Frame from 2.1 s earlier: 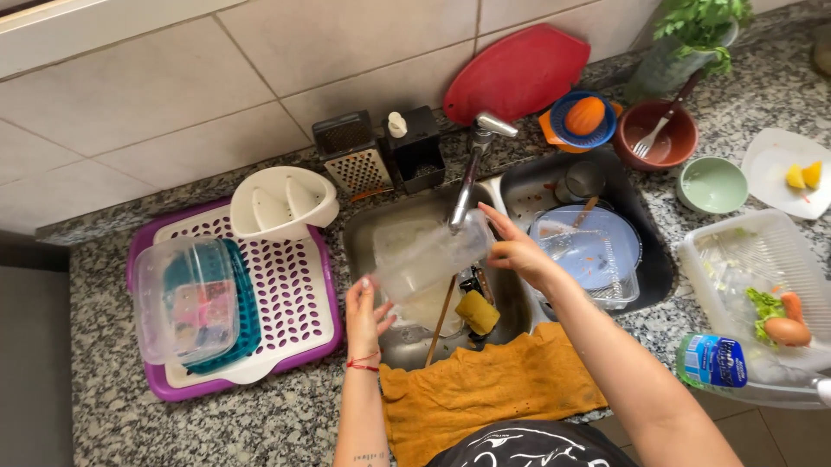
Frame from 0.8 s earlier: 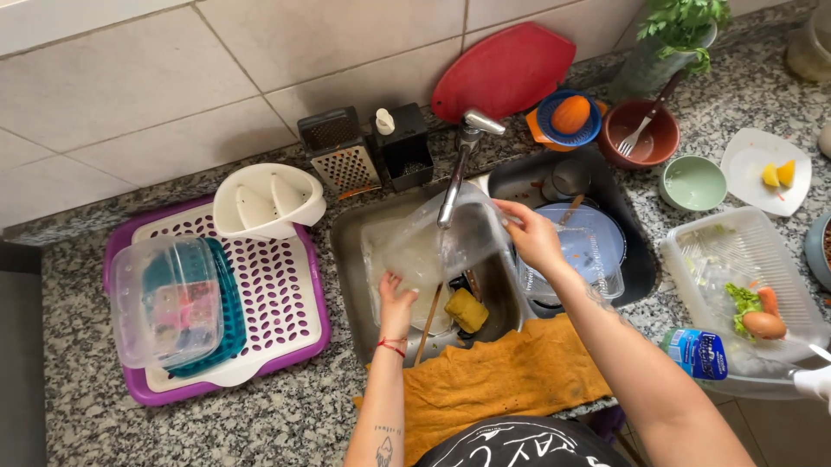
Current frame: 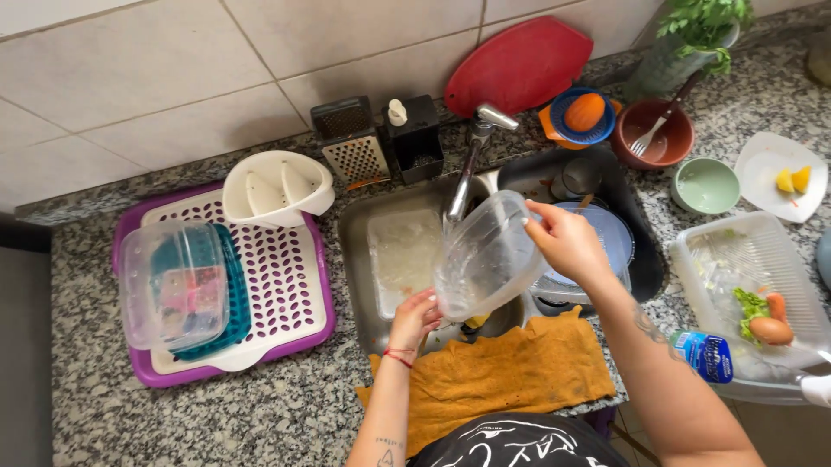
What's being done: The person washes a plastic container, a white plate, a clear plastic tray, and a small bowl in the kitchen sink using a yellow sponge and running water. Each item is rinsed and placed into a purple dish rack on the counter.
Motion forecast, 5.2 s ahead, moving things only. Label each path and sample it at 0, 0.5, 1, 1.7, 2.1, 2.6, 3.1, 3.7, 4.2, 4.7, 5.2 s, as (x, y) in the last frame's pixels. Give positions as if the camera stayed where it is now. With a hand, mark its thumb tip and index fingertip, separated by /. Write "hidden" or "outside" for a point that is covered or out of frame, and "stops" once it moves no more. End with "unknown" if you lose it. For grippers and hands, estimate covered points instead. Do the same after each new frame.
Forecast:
translucent plastic container: (491, 257) (413, 254) (462, 255) (476, 283) (436, 277) (130, 269) (164, 275) (172, 279) stops
left hand: (431, 299)/(429, 290) (354, 277)/(346, 260) (400, 269)/(403, 268) (401, 327)/(378, 297) (325, 374)/(320, 343) (80, 313)/(55, 290) (123, 305)/(111, 291) (253, 363)/(250, 346) (427, 384)/(430, 384) (427, 379)/(431, 378) (412, 355)/(407, 342)
right hand: (528, 226)/(526, 210) (477, 260)/(474, 241) (527, 246)/(524, 252) (521, 304)/(529, 268) (476, 318)/(495, 281) (143, 318)/(207, 300) (143, 304)/(202, 267) (406, 331)/(407, 322) (497, 346)/(490, 339) (514, 354)/(506, 349) (531, 338)/(524, 329)

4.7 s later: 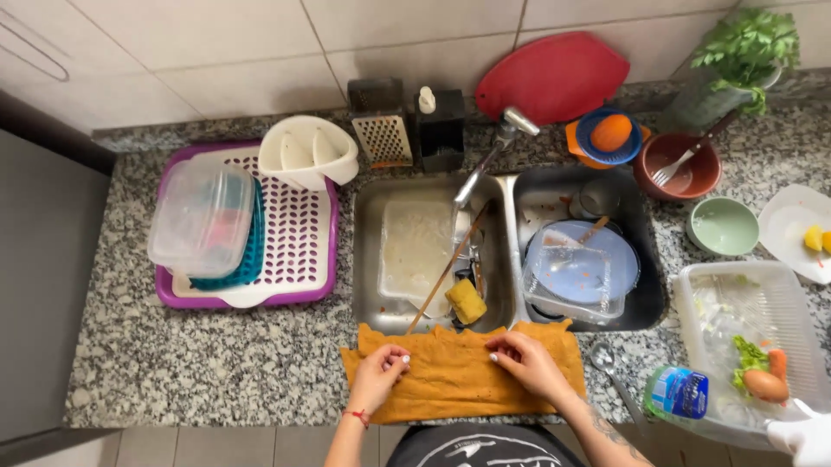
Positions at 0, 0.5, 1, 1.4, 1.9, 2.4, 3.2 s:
left hand: (405, 356)/(409, 356) (395, 329)/(395, 317) (394, 278)/(381, 263) (405, 294)/(390, 265) (409, 324)/(397, 285) (413, 359)/(417, 359) (346, 376)/(351, 357)
right hand: (494, 352)/(487, 346) (513, 339)/(509, 330) (519, 362)/(517, 342) (520, 342)/(534, 291) (529, 323)/(552, 279) (560, 323)/(563, 304) (508, 341)/(505, 313)

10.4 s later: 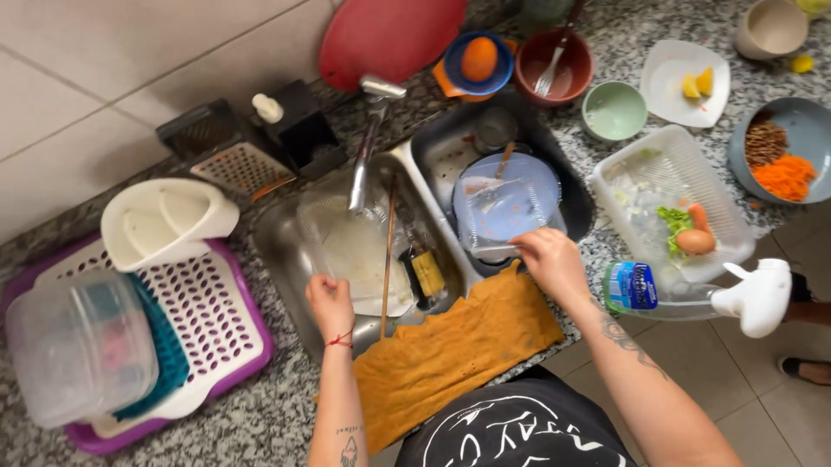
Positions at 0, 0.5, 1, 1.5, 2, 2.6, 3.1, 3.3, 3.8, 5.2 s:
white plate: (361, 259) (361, 259) (361, 259) (341, 257) (291, 329) (240, 369) (367, 242) (334, 225) (289, 237) (280, 266)
clear ribbed plastic tray: (345, 244) (320, 251) (385, 270) (390, 260) (334, 308) stops
clear shallow plastic tray: (506, 217) (521, 209) (504, 217) stops
yellow sponge: (426, 272) (426, 272) (426, 272) (417, 293) (417, 282) (375, 269) (384, 198) (357, 234) (381, 247) (392, 209)
left hand: (341, 287)/(333, 288) (324, 292)/(314, 300) (368, 307)/(367, 311) (376, 297)/(375, 302) (287, 330)/(292, 334) (206, 377)/(208, 344) (314, 253)/(326, 248) (285, 249)/(298, 242) (247, 255)/(257, 246) (212, 308)/(208, 301)
right hand: (519, 250)/(512, 246) (548, 231)/(544, 221) (529, 262)/(519, 240) (418, 305)/(427, 279) (418, 289)/(425, 273) (386, 273)/(368, 246) (364, 201)/(376, 197) (342, 231)/(354, 224) (370, 239)/(376, 237) (370, 229)/(364, 226)

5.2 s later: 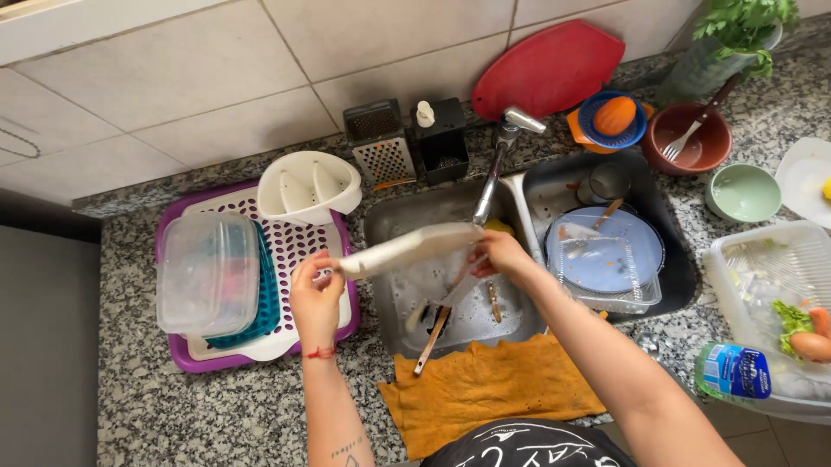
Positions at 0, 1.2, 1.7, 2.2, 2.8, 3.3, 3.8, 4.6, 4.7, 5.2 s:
white plate: (409, 249) (466, 255) (464, 263) (473, 252) (451, 248) (396, 274) (220, 170) (228, 171) stops
left hand: (340, 269)/(338, 262) (490, 232)/(468, 207) (461, 223)/(444, 199) (439, 260)/(441, 248) (415, 264)/(418, 253) (330, 292)/(343, 281) (269, 365)/(276, 356) (283, 360)/(266, 357) (286, 364)/(259, 366) (427, 291)/(410, 296)
right hand: (476, 243)/(469, 239) (521, 261)/(523, 240) (523, 264)/(524, 242) (488, 214)/(509, 189) (432, 248)/(439, 215) (441, 301)/(426, 267) (271, 157)/(262, 157) (261, 175)/(239, 152) (300, 219)/(285, 208) (513, 288)/(516, 276)

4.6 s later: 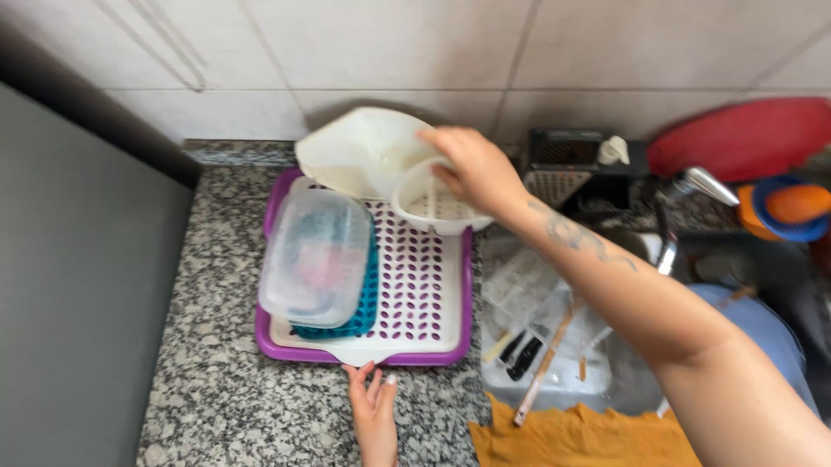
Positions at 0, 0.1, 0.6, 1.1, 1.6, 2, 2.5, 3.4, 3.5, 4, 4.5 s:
clear ribbed plastic tray: (530, 292) (530, 292) (530, 292) (587, 314) (664, 330) (562, 320) (541, 336) (591, 346) (591, 346) (584, 331) (562, 323)
yellow sponge: (628, 296) (628, 296) (628, 296) (628, 296) (628, 296) (628, 296) (601, 296) (579, 322) (561, 328) (566, 331) (632, 364)
left hand: (389, 374)/(363, 363) (388, 378)/(351, 370) (541, 332)/(505, 328) (569, 348)/(530, 331) (605, 319)/(604, 306) (584, 343)/(544, 297) (535, 368)/(493, 318) (581, 378)/(534, 318) (576, 373)/(529, 317) (576, 365)/(530, 300) (539, 350)/(504, 304)
right hand: (433, 172)/(422, 141) (475, 232)/(461, 216) (646, 355)/(644, 341) (663, 341)/(680, 303) (787, 396)/(797, 327) (639, 339)/(624, 314) (604, 316)/(592, 301) (558, 331)/(571, 319) (554, 334)/(554, 318) (557, 332)/(554, 328) (665, 312)/(645, 299)

